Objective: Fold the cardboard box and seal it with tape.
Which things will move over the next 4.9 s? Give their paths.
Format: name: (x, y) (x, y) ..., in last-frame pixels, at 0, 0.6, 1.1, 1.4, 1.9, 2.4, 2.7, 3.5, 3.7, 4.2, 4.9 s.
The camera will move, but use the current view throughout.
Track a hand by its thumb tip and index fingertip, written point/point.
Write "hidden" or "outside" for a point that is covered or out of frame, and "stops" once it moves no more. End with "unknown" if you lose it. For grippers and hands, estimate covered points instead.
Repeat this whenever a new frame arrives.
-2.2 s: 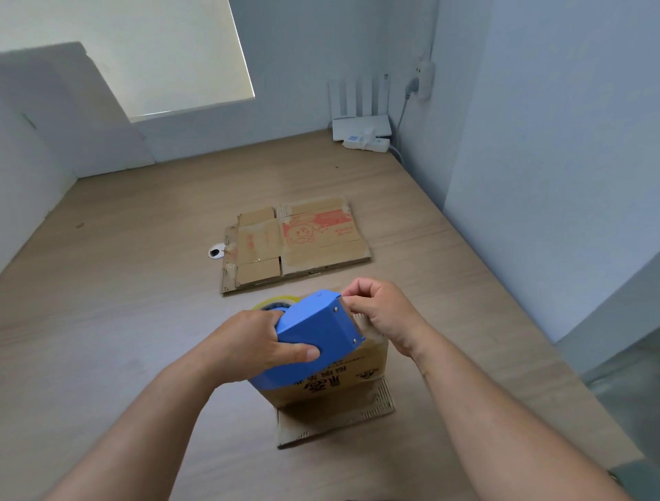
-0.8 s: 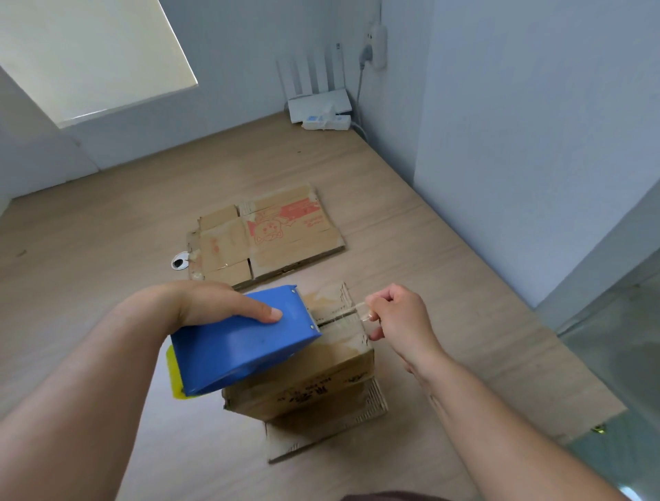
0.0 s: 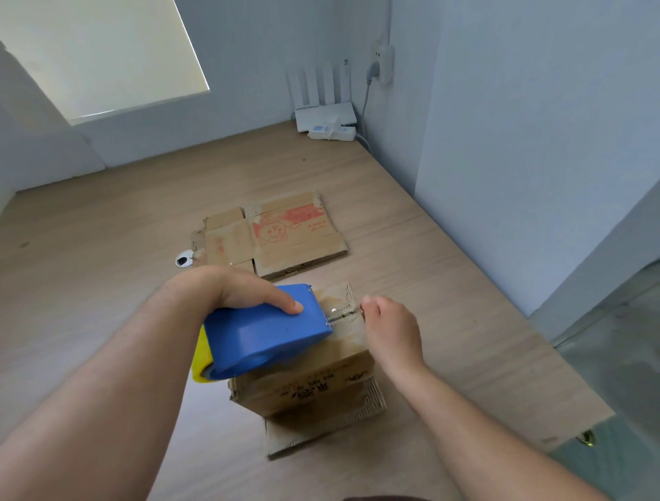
blue tape dispenser: (260, 336) (230, 345) (138, 394) (153, 389) (178, 367) (184, 373) (184, 373) (184, 373) (184, 373) (184, 373) (185, 362)
brown cardboard box with black print: (309, 370) (304, 370) (293, 364) (292, 367) (295, 366) (292, 364) (296, 361) (307, 348) (313, 344) (302, 326) (298, 326)
left hand: (303, 309)/(271, 320) (257, 333)/(229, 346) (149, 370)/(134, 382) (177, 375)/(154, 386) (191, 359)/(176, 360) (229, 337)/(197, 313) (230, 337)/(222, 324) (325, 404)/(253, 335) (336, 384)/(260, 335) (317, 369)/(261, 312) (211, 362)/(180, 367)
right hand: (373, 295)/(369, 320) (353, 296)/(361, 323) (350, 297)/(360, 323) (349, 297)/(360, 322) (349, 294)/(356, 320) (348, 294)/(354, 319) (347, 293)/(352, 318) (277, 283)/(326, 243) (278, 315)/(324, 254) (304, 362)/(298, 306) (315, 367)/(294, 311)

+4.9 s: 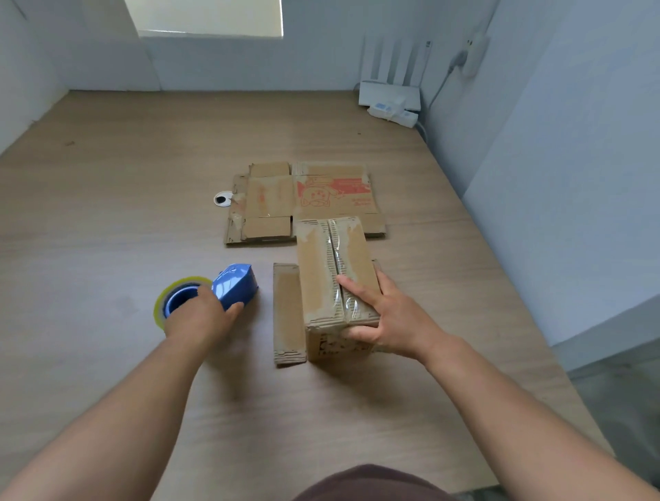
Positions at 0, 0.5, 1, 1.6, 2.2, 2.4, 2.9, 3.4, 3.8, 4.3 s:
blue tape dispenser: (208, 295) (250, 285) (291, 306) (193, 347) (235, 338) (239, 341) (266, 355) (285, 346) (217, 342) (213, 353)
left hand: (235, 302)/(204, 298) (263, 293)/(248, 290) (295, 323)/(288, 303) (236, 316)/(196, 345) (279, 313)/(233, 330) (279, 309)/(245, 334) (307, 321)/(269, 345) (306, 313)/(272, 324) (246, 319)/(227, 320) (328, 290)/(297, 280)
right hand: (343, 333)/(335, 274) (339, 300)/(341, 264) (341, 263)/(343, 273) (390, 302)/(396, 320) (387, 316)/(389, 329) (386, 317)/(398, 321) (340, 296)/(403, 259) (337, 294)/(399, 259) (350, 282)/(393, 262) (335, 292)/(377, 293)

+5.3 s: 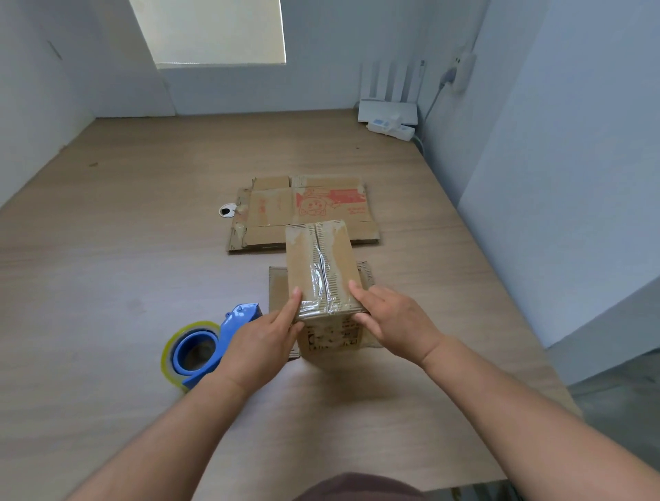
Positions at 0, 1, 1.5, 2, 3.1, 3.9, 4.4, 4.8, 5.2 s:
blue tape dispenser: (209, 346) (209, 346) (209, 346) (209, 346) (214, 341) (270, 291) (294, 299) (211, 329) (208, 330)
brown cardboard box with black print: (323, 286) (320, 283) (342, 283) (369, 293) (337, 285) stops
left hand: (302, 315)/(299, 278) (293, 304)/(294, 278) (318, 268)/(305, 244) (339, 272)/(290, 271) (258, 322)/(218, 325) (273, 320)/(271, 292) (300, 317)/(294, 297) (235, 328)/(218, 331) (260, 296)/(204, 328)
right hand: (354, 315)/(352, 288) (357, 316)/(351, 299) (369, 291)/(384, 253) (414, 267)/(426, 275) (338, 277)/(360, 256) (317, 259)/(312, 237) (332, 250)/(336, 258) (410, 268)/(412, 278) (393, 290)/(395, 302)

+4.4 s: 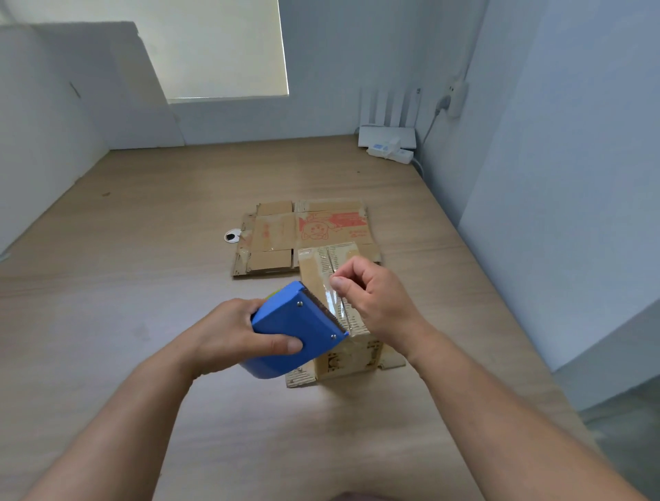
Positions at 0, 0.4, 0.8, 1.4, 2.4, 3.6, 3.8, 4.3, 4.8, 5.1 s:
blue tape dispenser: (293, 331) (209, 363) (205, 365) (255, 369) (194, 377) (186, 378) stops
brown cardboard box with black print: (340, 314) (340, 314) (340, 314) (340, 314) (334, 312) (338, 311) (338, 306) (335, 304) stops
left hand: (300, 348)/(295, 325) (236, 361)/(221, 361) (261, 326)/(207, 358) (296, 337)/(255, 350) (232, 351)/(209, 349) (312, 341)/(313, 301) (302, 329)/(295, 301) (293, 329)/(303, 299) (304, 324)/(297, 319) (315, 331)/(303, 315)
right hand: (331, 278)/(335, 286) (410, 293)/(411, 303) (394, 315)/(396, 328) (389, 347)/(396, 353) (344, 308)/(381, 284) (363, 341)/(356, 304) (357, 334)/(362, 292) (363, 337)/(355, 314) (365, 331)/(360, 325) (357, 334)/(359, 311)

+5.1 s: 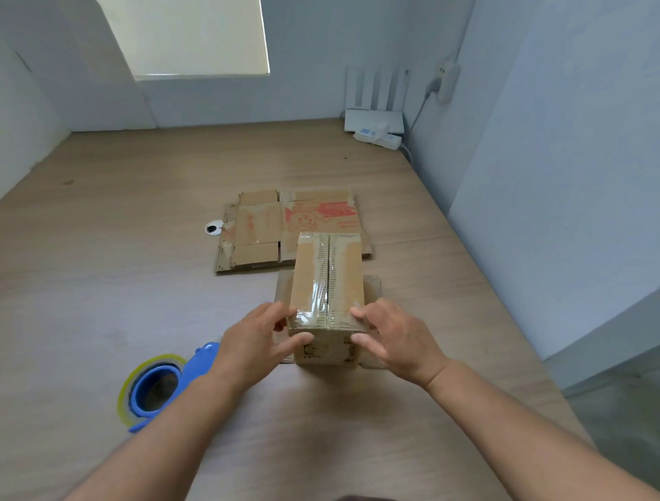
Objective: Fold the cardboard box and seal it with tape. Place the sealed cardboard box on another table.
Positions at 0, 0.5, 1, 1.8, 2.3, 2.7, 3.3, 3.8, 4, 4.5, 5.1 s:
brown cardboard box with black print: (328, 299) (331, 325) (322, 258) (317, 296) (340, 299) (317, 295) (307, 303) outside outside hidden hidden
left hand: (308, 333)/(295, 315) (285, 283)/(294, 302) (265, 239)/(288, 245) (298, 304)/(279, 335) (316, 360)/(315, 285) (311, 315)/(258, 257) (265, 323)/(261, 343) outside outside unknown
right hand: (353, 335)/(354, 310) (362, 274)/(353, 293) (392, 217)/(348, 239) (353, 293)/(353, 289) (353, 220)/(376, 230) (346, 292)/(362, 288) (373, 290)/(381, 311) (288, 484)/(302, 497) outside unknown

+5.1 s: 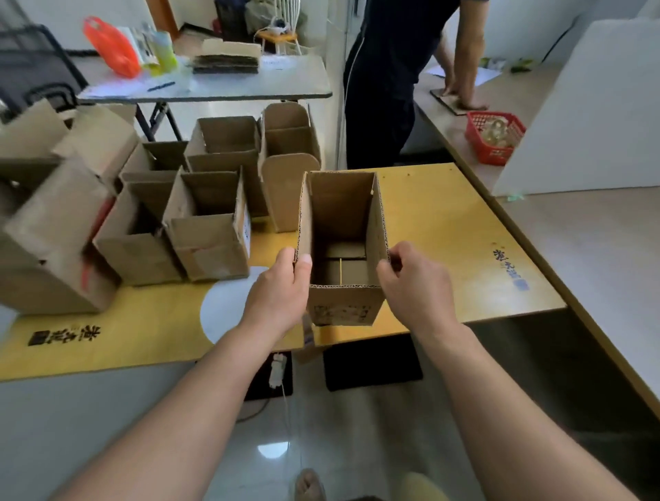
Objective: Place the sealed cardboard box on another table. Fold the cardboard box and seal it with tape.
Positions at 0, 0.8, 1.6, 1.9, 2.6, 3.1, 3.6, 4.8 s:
brown cardboard box with black print: (341, 248) (268, 224) (266, 222) (267, 225) hidden hidden hidden hidden
left hand: (305, 251)/(296, 275) (231, 225)/(225, 234) (246, 205)/(233, 190) (349, 245)/(342, 226) (644, 381)/(607, 340) outside outside outside
right hand: (384, 254)/(389, 256) (298, 218)/(307, 226) (319, 218)/(331, 208) (390, 258)/(399, 243) outside outside outside outside

